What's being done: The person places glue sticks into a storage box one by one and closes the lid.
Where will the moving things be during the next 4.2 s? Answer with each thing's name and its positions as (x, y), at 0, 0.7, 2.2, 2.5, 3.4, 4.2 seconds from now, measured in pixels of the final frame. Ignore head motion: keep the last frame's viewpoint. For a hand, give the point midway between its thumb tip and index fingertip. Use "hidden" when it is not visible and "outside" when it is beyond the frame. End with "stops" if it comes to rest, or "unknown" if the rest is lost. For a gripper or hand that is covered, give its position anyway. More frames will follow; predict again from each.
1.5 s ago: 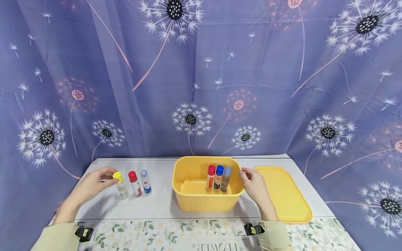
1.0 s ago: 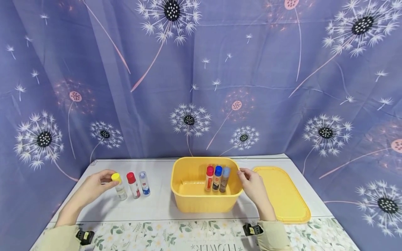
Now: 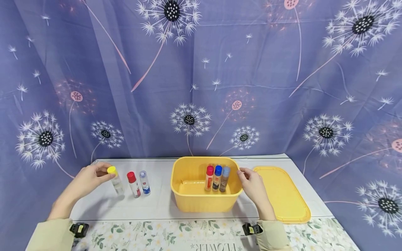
glue stick with yellow cap: (116, 181) (124, 159) (189, 159) (195, 165) (201, 177) (201, 177)
left hand: (117, 172) (125, 151) (192, 152) (199, 159) (203, 171) (204, 171)

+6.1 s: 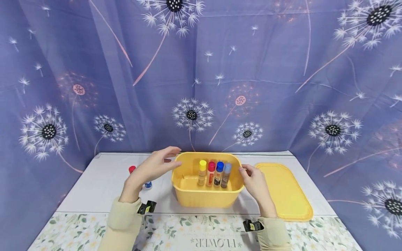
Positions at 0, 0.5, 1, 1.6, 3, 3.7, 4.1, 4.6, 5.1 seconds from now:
glue stick with red cap: (133, 171) (133, 171) (133, 171) (136, 177) (133, 175) (142, 166) (165, 157) (184, 157) (187, 162)
left hand: (183, 157) (145, 160) (130, 164) (137, 170) (132, 168) (142, 157) (171, 150) (191, 151) (194, 158)

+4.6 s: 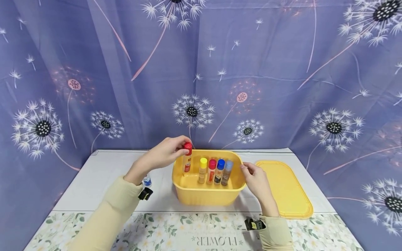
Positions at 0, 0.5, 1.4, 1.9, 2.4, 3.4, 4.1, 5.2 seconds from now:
glue stick with red cap: (187, 158) (189, 162) (194, 169) stops
left hand: (192, 150) (194, 157) (196, 163) (197, 166) (197, 165) (200, 163) (179, 151) (149, 161)

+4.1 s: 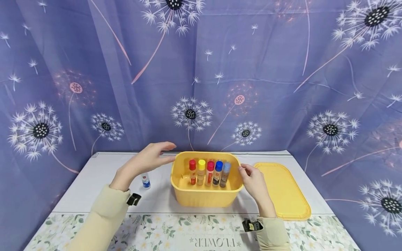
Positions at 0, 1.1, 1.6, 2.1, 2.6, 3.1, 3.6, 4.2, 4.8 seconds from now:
glue stick with clear cap and blue label: (145, 179) (145, 179) (144, 175) (145, 177) (145, 177) (144, 171) (154, 154) (176, 149) (184, 162)
left hand: (177, 152) (148, 162) (148, 166) (147, 167) (147, 168) (148, 162) (157, 145) (178, 139) (185, 155)

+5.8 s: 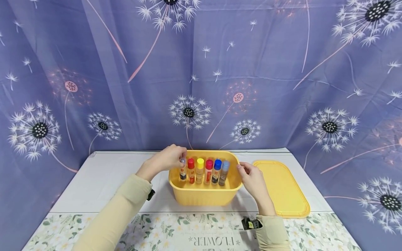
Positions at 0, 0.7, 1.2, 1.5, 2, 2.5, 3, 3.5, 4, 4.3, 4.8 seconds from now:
left hand: (185, 162) (185, 165) (185, 166) (186, 166) (187, 165) (189, 165) (191, 162) (188, 160) (182, 158) (175, 157) (174, 161)

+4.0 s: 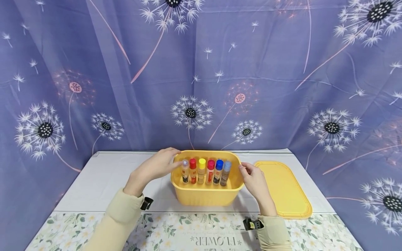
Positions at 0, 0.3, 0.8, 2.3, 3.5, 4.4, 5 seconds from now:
left hand: (184, 158) (177, 157) (176, 161) stops
right hand: (241, 164) (242, 164) (242, 165) (268, 180) (312, 206) unknown

